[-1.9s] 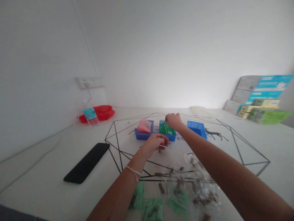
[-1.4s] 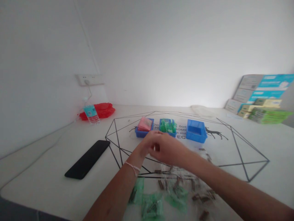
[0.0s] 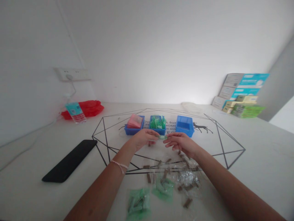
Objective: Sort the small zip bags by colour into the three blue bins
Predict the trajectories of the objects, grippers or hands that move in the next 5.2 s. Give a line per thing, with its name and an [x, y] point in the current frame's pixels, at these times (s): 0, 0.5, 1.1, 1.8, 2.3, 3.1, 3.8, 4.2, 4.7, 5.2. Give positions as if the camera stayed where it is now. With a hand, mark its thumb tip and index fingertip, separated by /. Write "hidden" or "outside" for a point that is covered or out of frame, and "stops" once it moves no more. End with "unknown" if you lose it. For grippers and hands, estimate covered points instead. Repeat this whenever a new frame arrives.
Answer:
green zip bag: [162, 138] [161, 139] [156, 117] hidden hidden hidden hidden hidden hidden hidden
green zip bag: hidden hidden hidden [123, 166] [142, 156] [165, 144] [163, 141] [166, 139] [158, 115] [154, 120]
left hand: [160, 140]/[159, 135] [155, 138]/[158, 134] [151, 136]/[156, 133] [145, 132]/[148, 128] [146, 131]/[148, 128] [164, 144]/[162, 139] [163, 139]/[161, 136] [163, 140]/[161, 136] [152, 124]/[156, 131] [150, 125]/[153, 129]
right hand: [167, 138]/[165, 137] [164, 140]/[164, 138] [161, 112]/[159, 111] [138, 158]/[136, 157] unknown

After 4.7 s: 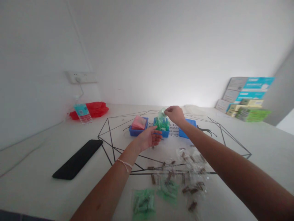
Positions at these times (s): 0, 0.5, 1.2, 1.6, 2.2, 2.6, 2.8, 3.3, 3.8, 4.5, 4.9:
green zip bag: [144, 203] [144, 203] [144, 193] [169, 144] [166, 141] [169, 123] [168, 113] [160, 120] hidden hidden hidden
green zip bag: [169, 191] [169, 191] [169, 191] [169, 191] [169, 191] [169, 191] [169, 191] [169, 191] [166, 187] [170, 138] [170, 142]
left hand: [157, 126]/[161, 132] [155, 127]/[157, 131] [157, 131]/[159, 133] [168, 137]/[168, 142] [160, 141]/[167, 137] [155, 139]/[160, 135] [155, 139]/[159, 135] [154, 138]/[158, 135] [155, 139]/[159, 136] [163, 133]/[165, 136] [170, 144]/[166, 143]
right hand: [166, 112]/[165, 113] [162, 114]/[159, 113] [145, 203]/[145, 188] [170, 142]/[171, 145] [171, 138]/[171, 138] [170, 123]/[172, 121] [170, 114]/[170, 110] [164, 115]/[163, 117] [168, 201]/[174, 182] [174, 139]/[178, 140] [174, 141]/[175, 144]

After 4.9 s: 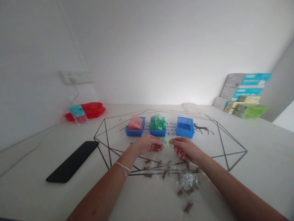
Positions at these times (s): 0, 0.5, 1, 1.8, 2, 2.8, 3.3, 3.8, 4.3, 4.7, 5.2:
green zip bag: [166, 142] [165, 139] [164, 126] [158, 119] [158, 119] hidden hidden hidden hidden hidden hidden
clear zip bag with brown part: [158, 139] [158, 139] [158, 139] [158, 139] [158, 139] [166, 142] [165, 142] [181, 128] [184, 128] [187, 128] [187, 128]
clear zip bag with brown part: [149, 146] [149, 146] [149, 146] [149, 146] [149, 146] [149, 146] [149, 146] [149, 146] [151, 145] [164, 144] [164, 142]
left hand: [166, 144]/[162, 144] [163, 138]/[162, 136] [158, 138]/[159, 136] [154, 134]/[154, 132] [153, 133]/[154, 131] [166, 140]/[164, 140] [165, 140]/[163, 138] [154, 141]/[156, 138] [153, 150]/[155, 142] [165, 140]/[162, 141] [166, 139]/[163, 140]
right hand: [170, 141]/[171, 144] [169, 137]/[169, 138] [168, 124]/[168, 123] [162, 124]/[158, 125] [164, 142]/[160, 140] [167, 138]/[166, 142] [169, 140]/[167, 141] [179, 127]/[178, 125] [176, 132]/[176, 132] [166, 144]/[168, 148] [167, 143]/[165, 139]

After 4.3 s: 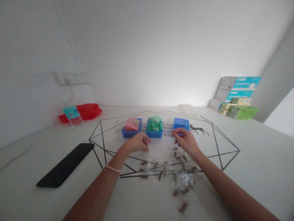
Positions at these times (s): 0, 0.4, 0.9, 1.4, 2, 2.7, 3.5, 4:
clear zip bag with brown part: [147, 147] [159, 145] [160, 143] [181, 126] [181, 129] hidden hidden hidden
clear zip bag with brown part: [175, 149] [175, 149] [175, 149] [175, 149] [174, 147] [168, 148] [165, 142] [181, 129]
left hand: [149, 151]/[151, 143] [161, 141]/[158, 142] [161, 140]/[159, 141] [159, 141]/[156, 140] [161, 144]/[159, 143] [164, 146]/[162, 144] [165, 142]/[162, 141] [164, 152]/[163, 146]
right hand: [171, 133]/[172, 133] [162, 145]/[163, 149] [163, 144]/[161, 141] [180, 126]/[181, 121] [175, 146]/[174, 147] [172, 144]/[172, 148] [166, 139]/[167, 141] [183, 129]/[181, 124]

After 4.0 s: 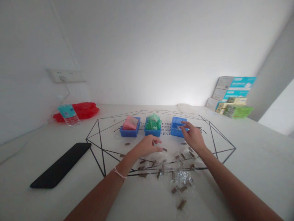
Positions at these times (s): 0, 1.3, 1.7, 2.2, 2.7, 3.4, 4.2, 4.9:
clear zip bag with brown part: [164, 150] [163, 138] [178, 125] [180, 127] hidden hidden hidden hidden
clear zip bag with brown part: [183, 144] [183, 144] [183, 144] [182, 144] [167, 144] [162, 139] [180, 128] [180, 128]
clear zip bag with brown part: [127, 144] [127, 144] [127, 144] [127, 144] [127, 144] [127, 144] [137, 144] [147, 143]
left hand: [163, 151]/[162, 144] [160, 142]/[158, 138] [160, 142]/[158, 139] [161, 144]/[158, 140] [166, 145]/[164, 146] [160, 142]/[161, 140] [136, 143]/[138, 140] [146, 146]/[147, 145]
right hand: [182, 127]/[180, 123] [166, 139]/[166, 137] [180, 126]/[178, 121] [179, 145]/[184, 144] [169, 144]/[172, 145] [166, 136]/[163, 139] [181, 127]/[181, 123] [166, 139]/[166, 139]

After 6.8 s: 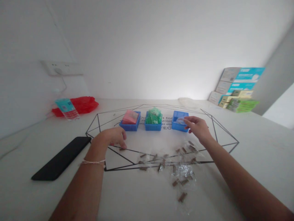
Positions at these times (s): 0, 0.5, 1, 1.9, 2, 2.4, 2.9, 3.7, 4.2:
clear zip bag with brown part: [122, 149] [139, 140] [161, 140] [160, 134] [160, 135] [161, 134] [181, 121] stops
clear zip bag with brown part: hidden hidden hidden [166, 156] [166, 156] [166, 156] [166, 156] [164, 144] [161, 137]
left hand: [125, 148]/[125, 140] [142, 142]/[140, 140] [161, 141]/[157, 143] [159, 138]/[157, 134] [159, 139]/[157, 134] [159, 138]/[156, 133] [159, 138]/[157, 134] [163, 143]/[162, 144] [159, 135]/[156, 136]
right hand: [183, 120]/[183, 119] [167, 132]/[167, 133] [165, 139]/[165, 140] [164, 137]/[165, 136] [164, 139]/[165, 138] [166, 136]/[165, 135] [181, 124]/[178, 121] [165, 140]/[167, 140] [166, 135]/[166, 136]

